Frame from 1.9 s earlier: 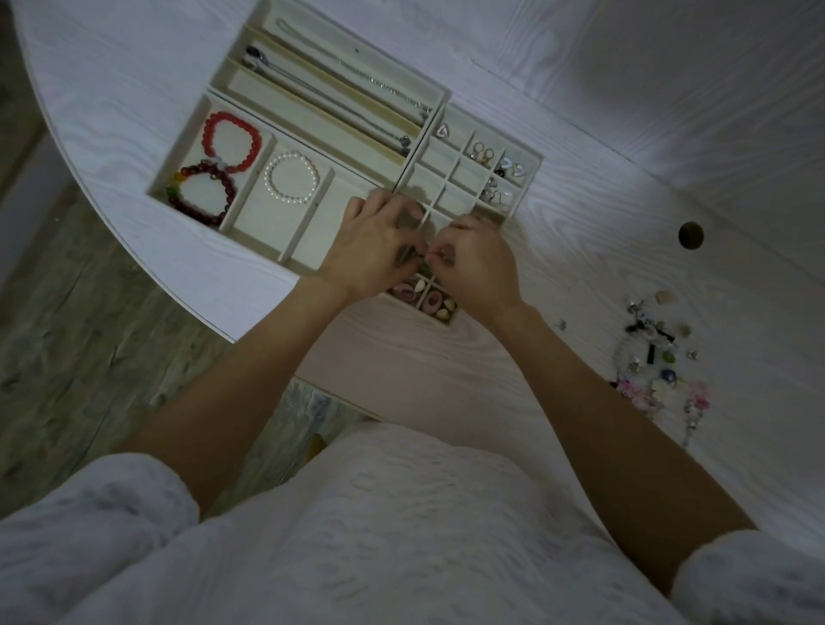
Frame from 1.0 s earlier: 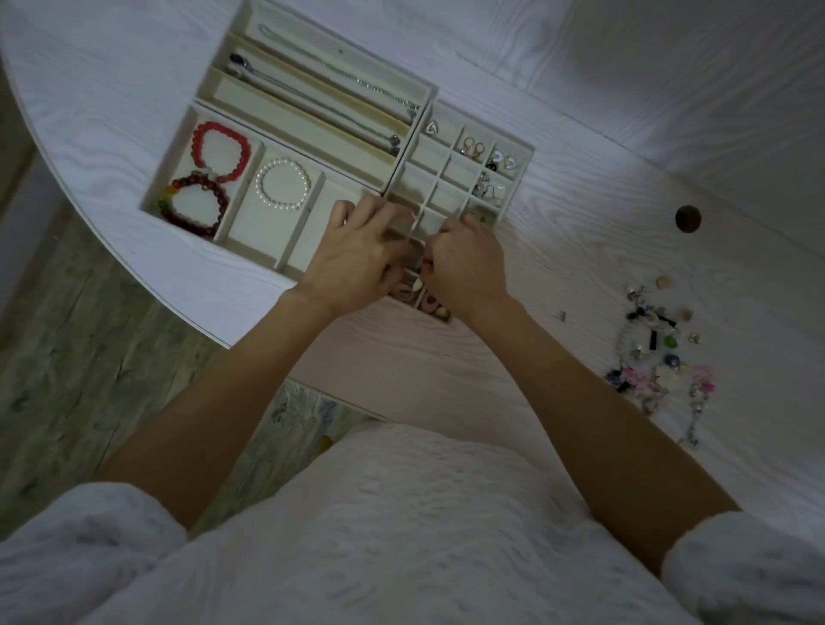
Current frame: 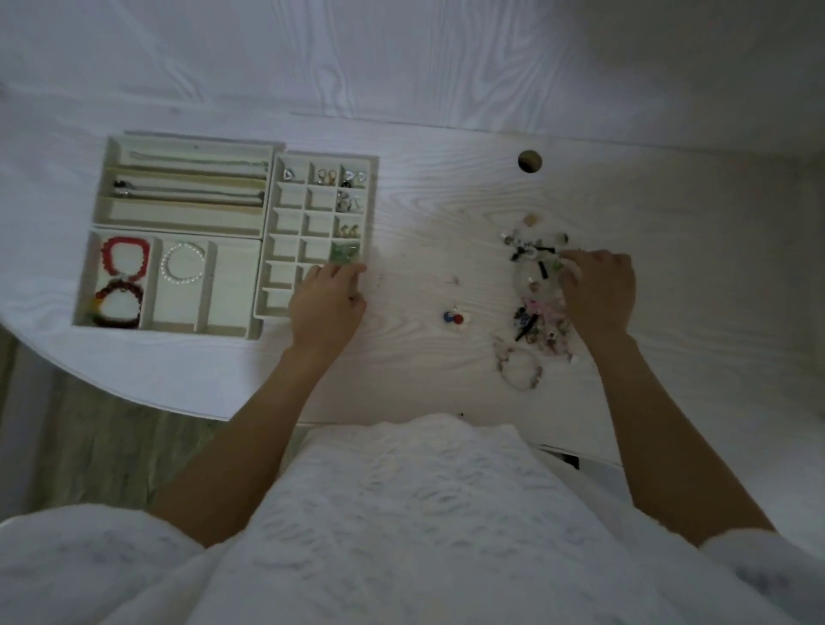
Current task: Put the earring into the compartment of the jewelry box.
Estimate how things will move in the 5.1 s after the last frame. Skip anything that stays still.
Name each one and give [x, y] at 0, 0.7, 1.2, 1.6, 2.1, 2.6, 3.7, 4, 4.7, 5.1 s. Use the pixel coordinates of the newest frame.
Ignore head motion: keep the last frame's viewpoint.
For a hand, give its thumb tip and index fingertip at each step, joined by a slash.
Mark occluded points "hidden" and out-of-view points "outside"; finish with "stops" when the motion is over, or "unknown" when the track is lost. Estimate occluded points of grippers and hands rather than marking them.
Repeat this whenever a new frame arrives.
green and white earring: [535, 263] [529, 259] [329, 285] [309, 267] [311, 276] hidden [313, 278] stops
left hand: [350, 295]/[357, 269] [355, 295]/[364, 271] [334, 290]/[331, 272] [303, 263]/[310, 259] [282, 275]/[287, 255] [311, 282]/[302, 275] [293, 284]/[297, 283] [292, 286]/[303, 274] [343, 319]/[337, 301] [353, 307]/[349, 304]
right hand: [569, 266]/[566, 263] [527, 253]/[529, 250] [331, 282]/[335, 276] [321, 268]/[324, 264] [334, 272]/[328, 258] [325, 274]/[332, 273] [330, 274]/[329, 275] [327, 277]/[325, 281] [480, 283]/[480, 274] [461, 304]/[461, 292]

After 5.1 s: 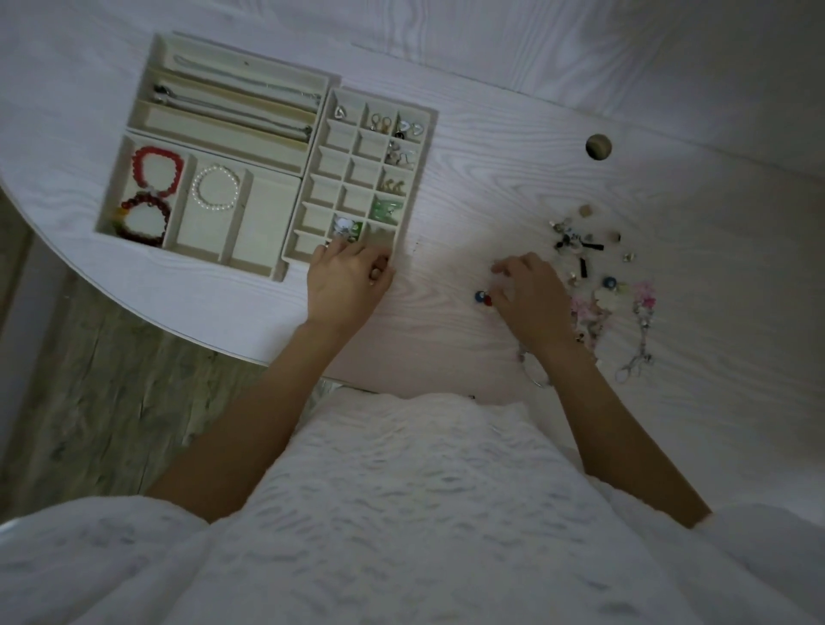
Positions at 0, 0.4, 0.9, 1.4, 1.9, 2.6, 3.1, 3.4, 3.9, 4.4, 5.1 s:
white flower earring with red center and blue stud: [485, 298] [491, 305] [352, 249] [307, 245] stops
white flower earring with blue stud: [608, 292] [608, 292] [608, 292] [608, 292] [608, 292] [608, 292] [608, 292] [608, 292] [568, 292] [522, 291] [315, 255]
left hand: [384, 266]/[380, 263] [385, 275]/[381, 272] [317, 281]/[310, 263] [284, 276]/[284, 248] [277, 266]/[295, 255] [268, 264]/[286, 254] [354, 282]/[350, 263] [381, 282]/[374, 260] [379, 279]/[384, 262] [382, 279]/[384, 266] [275, 271]/[276, 253]
right hand: [495, 284]/[497, 272] [490, 306]/[498, 297] [350, 257]/[349, 242] [331, 253]/[318, 235] [319, 246]/[320, 241] [301, 246]/[299, 235] [424, 270]/[419, 270] [565, 308]/[564, 294] [613, 296]/[616, 278] [530, 282]/[520, 274] [308, 270]/[303, 250]

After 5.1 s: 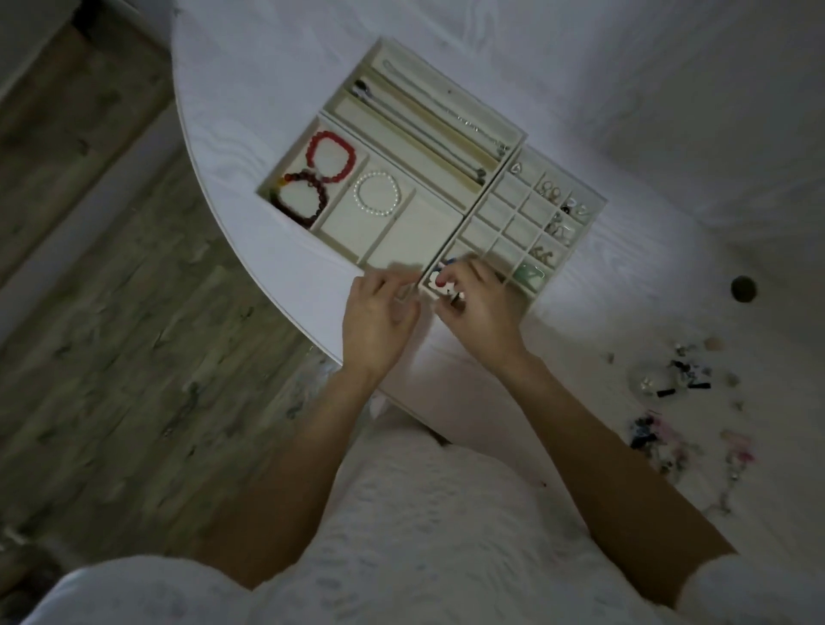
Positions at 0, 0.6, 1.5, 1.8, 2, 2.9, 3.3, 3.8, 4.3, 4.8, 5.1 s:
white flower earring with blue stud: [451, 291] [448, 264] [437, 278] [436, 277] [436, 277] [433, 279] [432, 279] [435, 284] [430, 279] stops
left hand: [414, 295]/[416, 276] [420, 288]/[427, 279] [413, 284]/[419, 268] [423, 282]/[423, 269] [429, 278]/[425, 273] [409, 290]/[411, 275] [413, 272]/[415, 257] [418, 289]/[415, 271] [416, 282]/[424, 266] [420, 284]/[424, 275] [428, 282]/[434, 269]
right hand: [440, 303]/[444, 284] [449, 260]/[448, 252] [446, 280]/[439, 264] [440, 285]/[436, 278] [449, 282]/[447, 267] [451, 284]/[449, 271] [440, 282]/[439, 271] [433, 277]/[430, 270] [458, 280]/[459, 266] [462, 287]/[460, 285] [471, 290]/[462, 279]

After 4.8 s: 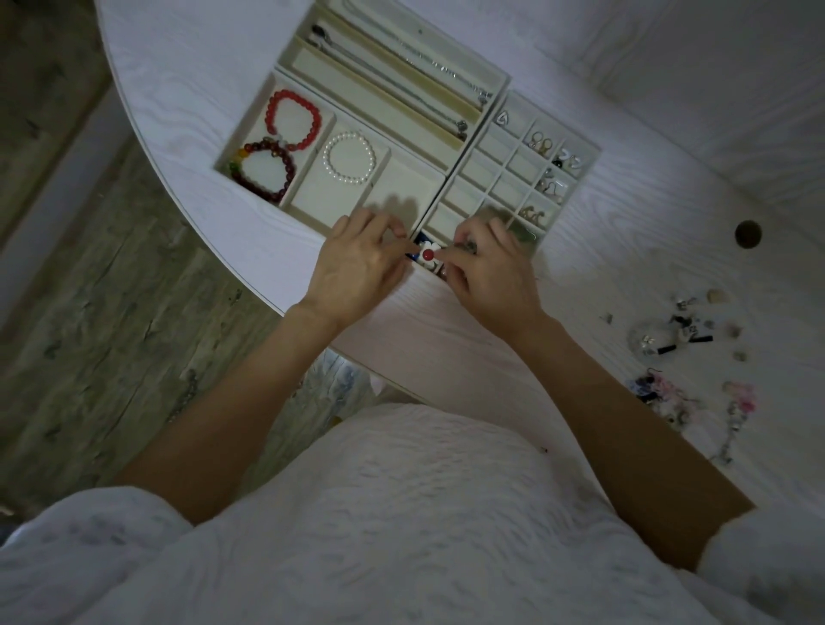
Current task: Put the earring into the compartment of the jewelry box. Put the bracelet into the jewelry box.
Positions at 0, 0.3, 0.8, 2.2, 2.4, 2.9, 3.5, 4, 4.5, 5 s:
pale translucent bead bracelet: [651, 339] [651, 339] hidden [664, 366] [632, 360] [545, 302] [530, 279] [507, 288] [329, 203] [322, 200]
left hand: [403, 257]/[407, 247] [411, 254]/[417, 239] [483, 301]/[489, 281] [604, 334]/[619, 294] [623, 352]/[631, 356] [548, 276]/[545, 295] [534, 251]/[534, 268] [504, 258]/[506, 256] [305, 198]/[307, 176] [303, 212]/[309, 200]
right hand: [449, 256]/[447, 254] [458, 260]/[448, 248] [658, 356]/[654, 340] [680, 342]/[665, 344] [662, 348]/[658, 344] [574, 314]/[567, 300] [566, 285]/[558, 279] [518, 292]/[539, 281] [348, 190]/[346, 179] [341, 230]/[337, 216]

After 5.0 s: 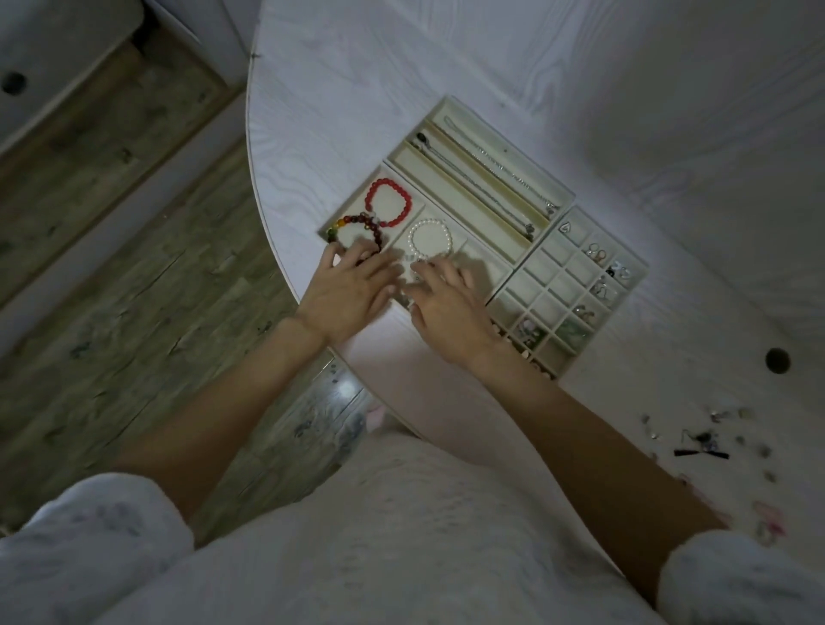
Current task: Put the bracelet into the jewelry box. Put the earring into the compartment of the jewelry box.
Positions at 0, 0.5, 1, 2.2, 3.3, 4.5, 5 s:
small silver earring: hidden hidden hidden hidden [620, 396] [609, 260] [581, 261]
left hand: [389, 283]/[391, 271] [386, 293]/[380, 293] [382, 294]/[374, 294] [550, 394]/[571, 371] [545, 389]/[562, 367] [490, 314]/[483, 294] [492, 306]/[489, 288]
right hand: [416, 302]/[412, 288] [406, 297]/[408, 284] [398, 284]/[398, 254] [649, 427]/[653, 432] [621, 404]/[613, 395] [613, 262]/[606, 253] [594, 273]/[588, 268]

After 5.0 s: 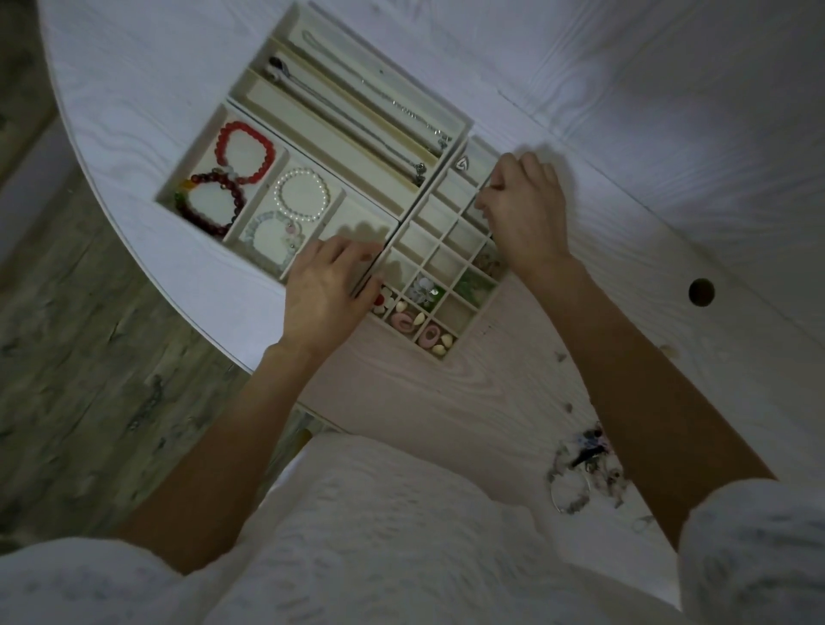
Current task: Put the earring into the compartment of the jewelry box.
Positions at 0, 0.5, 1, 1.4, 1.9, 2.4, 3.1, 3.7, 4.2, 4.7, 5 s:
tiny silver stud earring: [561, 357] [561, 357] [561, 357] [561, 357] [561, 357] [561, 357] [550, 351] [474, 202] [443, 195] stops
right hand: [499, 217]/[491, 212] [486, 205]/[491, 205] [493, 212]/[497, 214] [493, 221]/[495, 220] [525, 246]/[527, 237] [571, 390]/[579, 372] [554, 357]/[562, 365] [472, 201]/[470, 197] [467, 187]/[469, 180] [441, 184]/[449, 179] [454, 174]/[456, 167]

